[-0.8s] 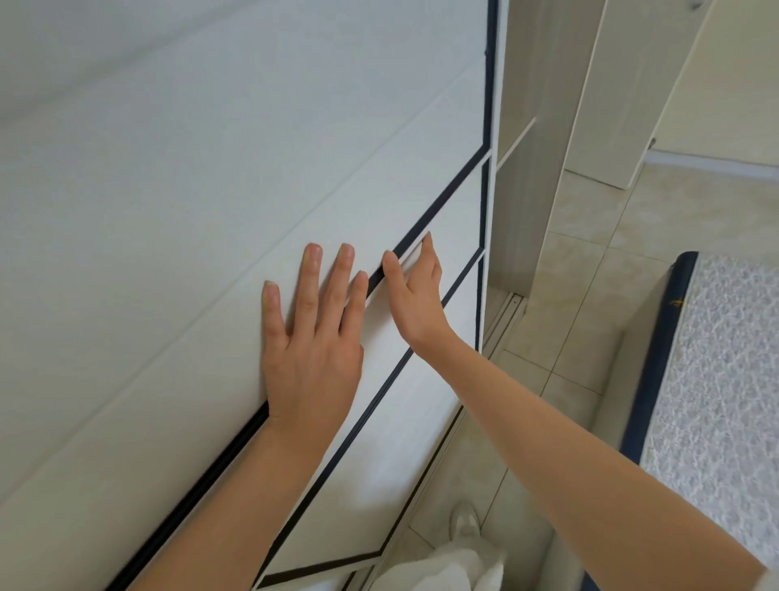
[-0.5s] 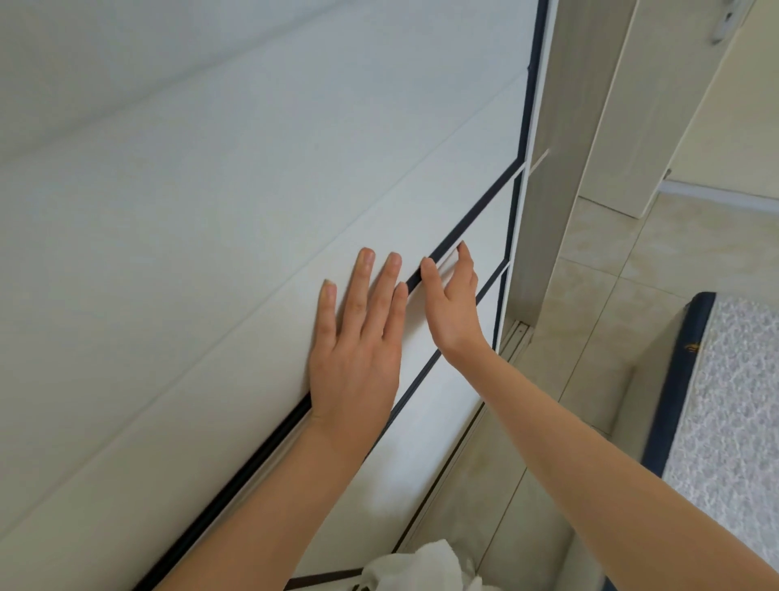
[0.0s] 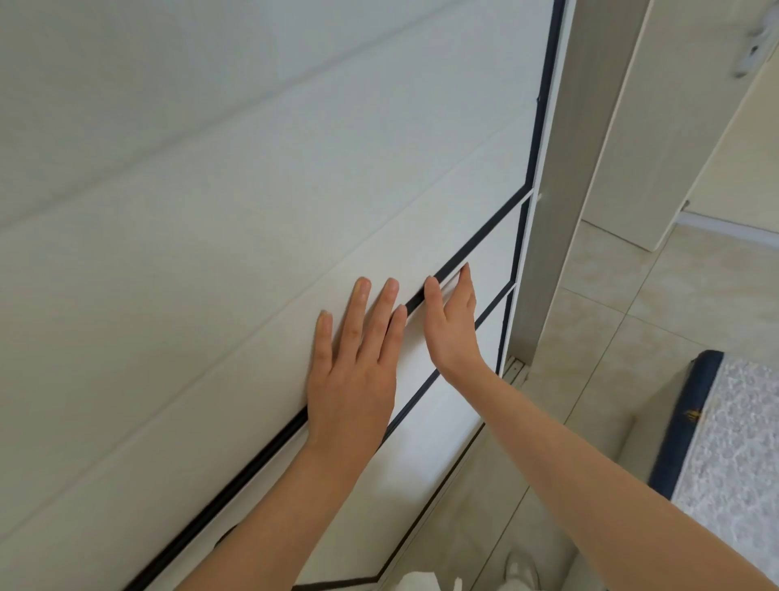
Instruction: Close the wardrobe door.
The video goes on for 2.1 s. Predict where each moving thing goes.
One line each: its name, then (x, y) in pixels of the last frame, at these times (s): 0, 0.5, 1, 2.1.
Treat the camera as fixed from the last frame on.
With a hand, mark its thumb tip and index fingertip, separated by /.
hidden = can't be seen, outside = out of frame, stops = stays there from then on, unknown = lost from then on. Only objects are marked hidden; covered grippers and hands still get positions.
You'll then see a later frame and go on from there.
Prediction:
white sliding wardrobe door with black trim: (329, 260) (408, 196) (463, 155) (467, 150)
left hand: (373, 347)/(396, 293) (450, 270)/(469, 223) (506, 215)/(518, 178) (515, 221)/(526, 179)
right hand: (432, 278)/(465, 262) (489, 218)/(513, 209) (533, 178)/(547, 175) (553, 179)/(560, 174)

